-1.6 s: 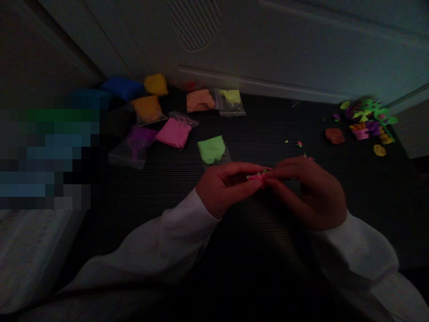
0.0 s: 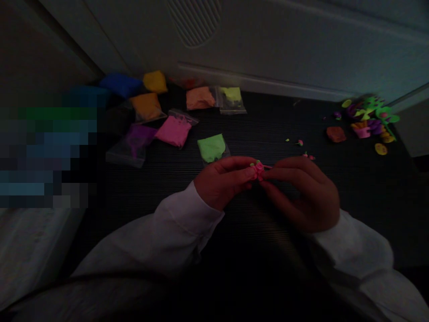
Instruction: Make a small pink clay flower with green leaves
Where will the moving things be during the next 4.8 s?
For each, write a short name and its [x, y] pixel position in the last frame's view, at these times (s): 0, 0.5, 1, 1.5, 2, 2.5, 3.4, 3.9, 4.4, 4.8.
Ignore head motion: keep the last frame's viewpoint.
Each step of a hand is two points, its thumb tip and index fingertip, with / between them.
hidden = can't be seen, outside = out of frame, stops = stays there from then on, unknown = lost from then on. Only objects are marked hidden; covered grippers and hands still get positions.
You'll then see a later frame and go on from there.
pink clay flower cluster with green leaves: [257, 170] [258, 168] [256, 167] [252, 162] [254, 162] [258, 167] stops
small pink clay bud with green leaf: [300, 142] [300, 142] [296, 143] [293, 145] [256, 181] [259, 179] [259, 178] [259, 177] [262, 178] [265, 176]
left hand: [256, 173]/[257, 162] [254, 170]/[255, 159] [252, 169]/[254, 158] [245, 161]/[250, 154] [245, 161]/[252, 157] [251, 165]/[254, 161] [251, 167]/[255, 157] [250, 166]/[253, 156] [252, 169]/[255, 158] [248, 166]/[253, 160]
right hand: [270, 188]/[263, 176] [323, 141]/[319, 135] [298, 147]/[299, 138] [297, 151]/[295, 144] [265, 191]/[264, 176] [267, 185]/[267, 173] [269, 187]/[261, 177] [269, 187]/[263, 177] [265, 188]/[266, 176] [269, 186]/[269, 175]

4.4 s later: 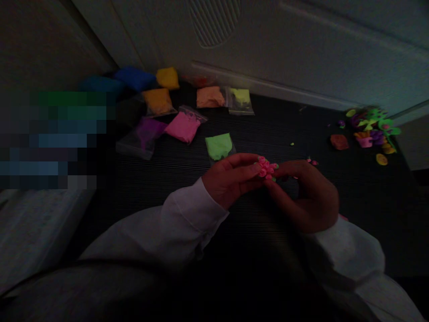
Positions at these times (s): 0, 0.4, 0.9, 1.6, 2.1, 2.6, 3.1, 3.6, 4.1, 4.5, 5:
right hand: [271, 188]/[273, 176] [275, 186]/[276, 175] [273, 190]/[272, 179] [271, 188]/[271, 180] [271, 185]/[271, 178] [271, 187]/[271, 176] [271, 185]/[269, 175] [271, 182]/[275, 171] [274, 182]/[277, 169] stops

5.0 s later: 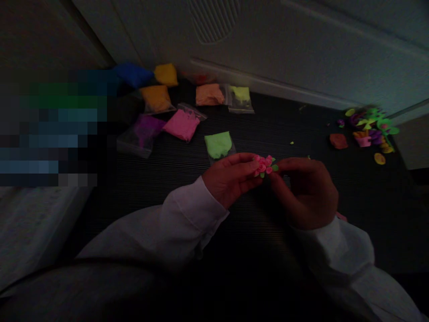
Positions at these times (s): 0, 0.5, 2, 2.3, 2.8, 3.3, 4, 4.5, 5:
pink clay flower cluster with green leaves: [265, 165] [266, 166] [259, 161] [260, 162] [253, 172] [250, 170] stops
bag of pink clay: [183, 123] [183, 123] [183, 123] [183, 123] [183, 123] [183, 123] [185, 120] [230, 145] [248, 168]
left hand: [259, 165]/[260, 158] [260, 167]/[261, 159] [255, 160]/[257, 152] [257, 161]/[256, 153] [255, 177]/[257, 154] [230, 153]/[235, 140] [189, 133]/[181, 107] [241, 157]/[232, 142] [257, 183]/[248, 175]
right hand: [274, 179]/[280, 168] [272, 178]/[280, 168] [263, 185]/[268, 167] [271, 180]/[272, 167] [263, 180]/[262, 173] [276, 178]/[269, 166] [288, 162]/[282, 155] [288, 168]/[284, 154] [277, 174]/[268, 171]

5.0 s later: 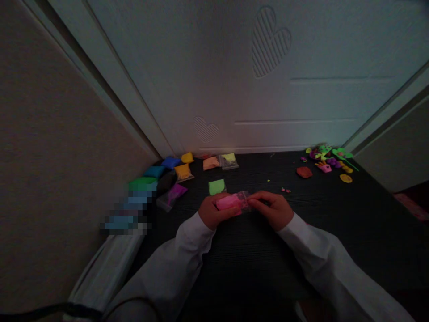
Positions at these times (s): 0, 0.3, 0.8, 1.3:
bag of pink clay: [231, 202] [243, 192] [245, 191] [239, 196]
left hand: [240, 211]/[236, 207] [227, 196]/[219, 184] [241, 207]/[241, 204] [237, 208]/[239, 207]
right hand: [250, 203]/[246, 202] [253, 198]/[253, 199] [243, 210]/[244, 210] [253, 201]/[252, 200]

